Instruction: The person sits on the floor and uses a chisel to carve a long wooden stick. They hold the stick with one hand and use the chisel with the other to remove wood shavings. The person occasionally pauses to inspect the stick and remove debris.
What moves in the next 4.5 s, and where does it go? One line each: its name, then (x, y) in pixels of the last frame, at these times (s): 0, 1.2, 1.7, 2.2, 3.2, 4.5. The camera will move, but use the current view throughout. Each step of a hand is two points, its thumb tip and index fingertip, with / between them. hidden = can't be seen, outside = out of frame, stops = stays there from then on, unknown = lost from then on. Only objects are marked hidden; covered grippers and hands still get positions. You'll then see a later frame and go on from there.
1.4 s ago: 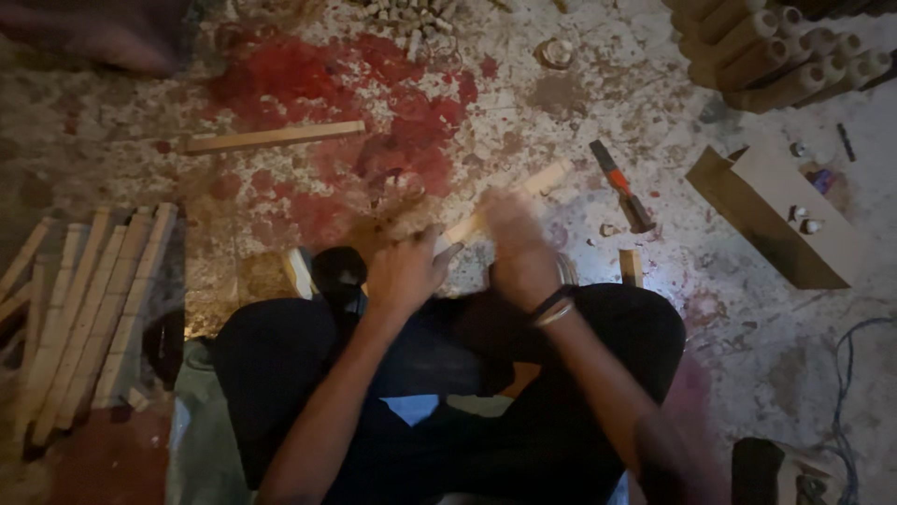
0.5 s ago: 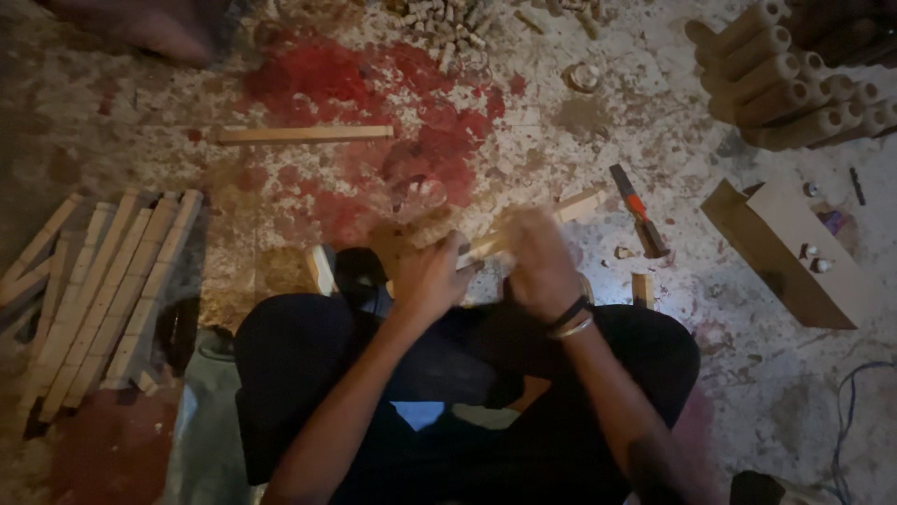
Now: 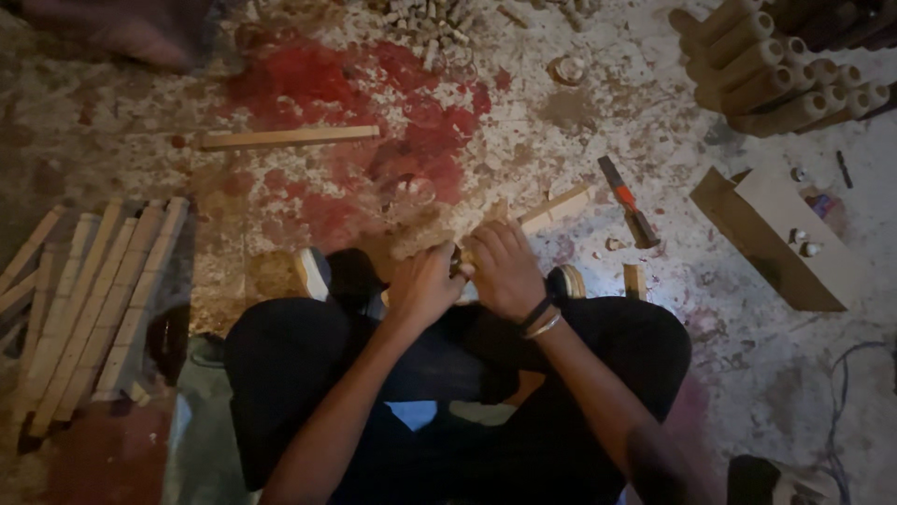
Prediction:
notched wooden stick: (491, 243) (497, 243) (487, 230) (491, 233) (493, 242) (423, 197)
left hand: (467, 270)/(453, 256) (463, 271)/(452, 254) (465, 262)/(450, 243) (475, 260)/(462, 246) (477, 261)/(470, 256) (447, 238)/(441, 245)
right hand: (475, 263)/(477, 236) (498, 247)/(491, 224) (517, 239)/(501, 207) (518, 233)/(506, 210) (507, 249)/(505, 221) (463, 273)/(472, 247)

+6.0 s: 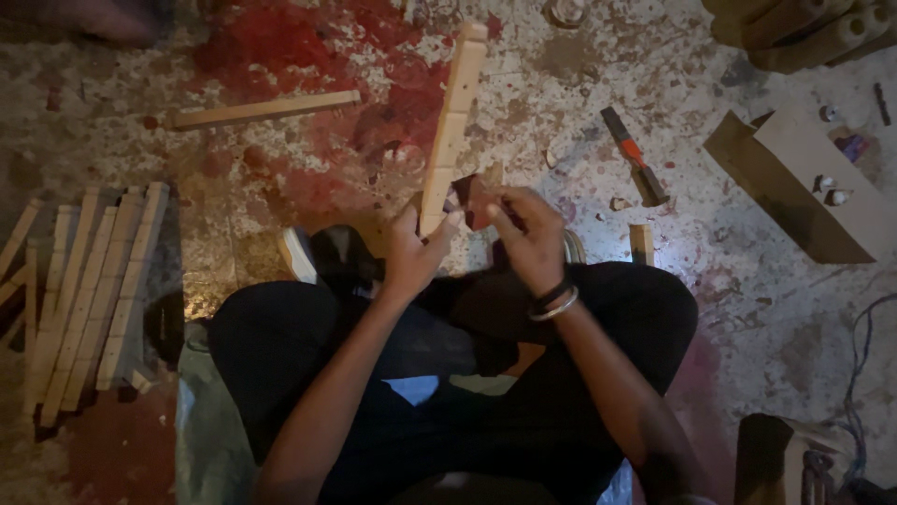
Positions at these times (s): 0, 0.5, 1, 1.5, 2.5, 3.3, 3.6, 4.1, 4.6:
notched wooden stick: (444, 154) (479, 186) (449, 161) (494, 184) (493, 183) (487, 182) stops
small piece of sandpaper: (474, 201) (481, 242) (472, 208) (546, 124) hidden (481, 177) (473, 181) (480, 189) (484, 186)
left hand: (455, 216)/(448, 208) (475, 232)/(469, 217) (461, 219)/(461, 221) (479, 224)/(457, 222) (473, 222)/(458, 219) (473, 218)/(467, 226) stops
right hand: (488, 211)/(490, 190) (485, 217)/(489, 204) (478, 221)/(471, 217) (557, 145)/(542, 126) (533, 187)/(498, 159) (509, 207)/(484, 181) (499, 199)/(477, 177) (491, 204)/(491, 201) (485, 207)/(488, 194)

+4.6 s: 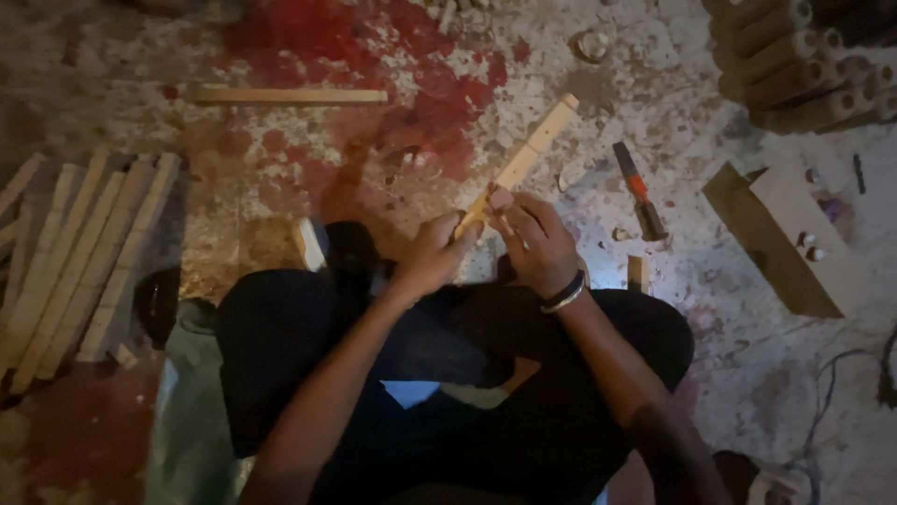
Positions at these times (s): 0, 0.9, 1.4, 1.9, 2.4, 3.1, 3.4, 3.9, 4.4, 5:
notched wooden stick: (493, 194) (498, 199) (493, 200) (492, 200) (501, 220) (493, 211) (495, 218) (492, 221) stops
small piece of sandpaper: (499, 201) (491, 202) (496, 206) (490, 206) (583, 145) (574, 142) (554, 159) (518, 188) (481, 218) hidden
left hand: (478, 227)/(470, 236) (476, 237)/(473, 239) (478, 233)/(467, 241) (477, 234)/(468, 246) (479, 246)/(467, 249) (471, 241)/(464, 226) (477, 242)/(468, 230) (471, 246)/(461, 236) (462, 245)/(453, 233) (465, 246)/(455, 219)
right hand: (496, 221)/(503, 209) (510, 229)/(492, 202) (509, 227)/(503, 209) (524, 216)/(498, 188) (567, 189)/(554, 161) (553, 209)/(541, 183) (546, 210)/(533, 188) (549, 210)/(536, 181) (525, 219)/(511, 190) (539, 208)/(536, 197)

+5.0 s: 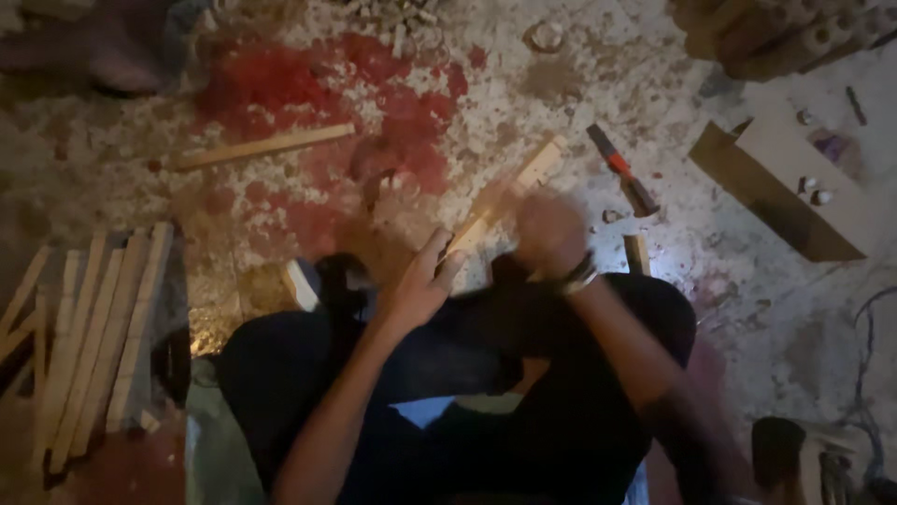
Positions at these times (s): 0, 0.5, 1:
left hand: (458, 255)/(445, 230) (457, 255)/(457, 265) (469, 263)/(465, 266)
right hand: (523, 205)/(517, 195) (530, 200)/(530, 197) (557, 179)/(546, 160)

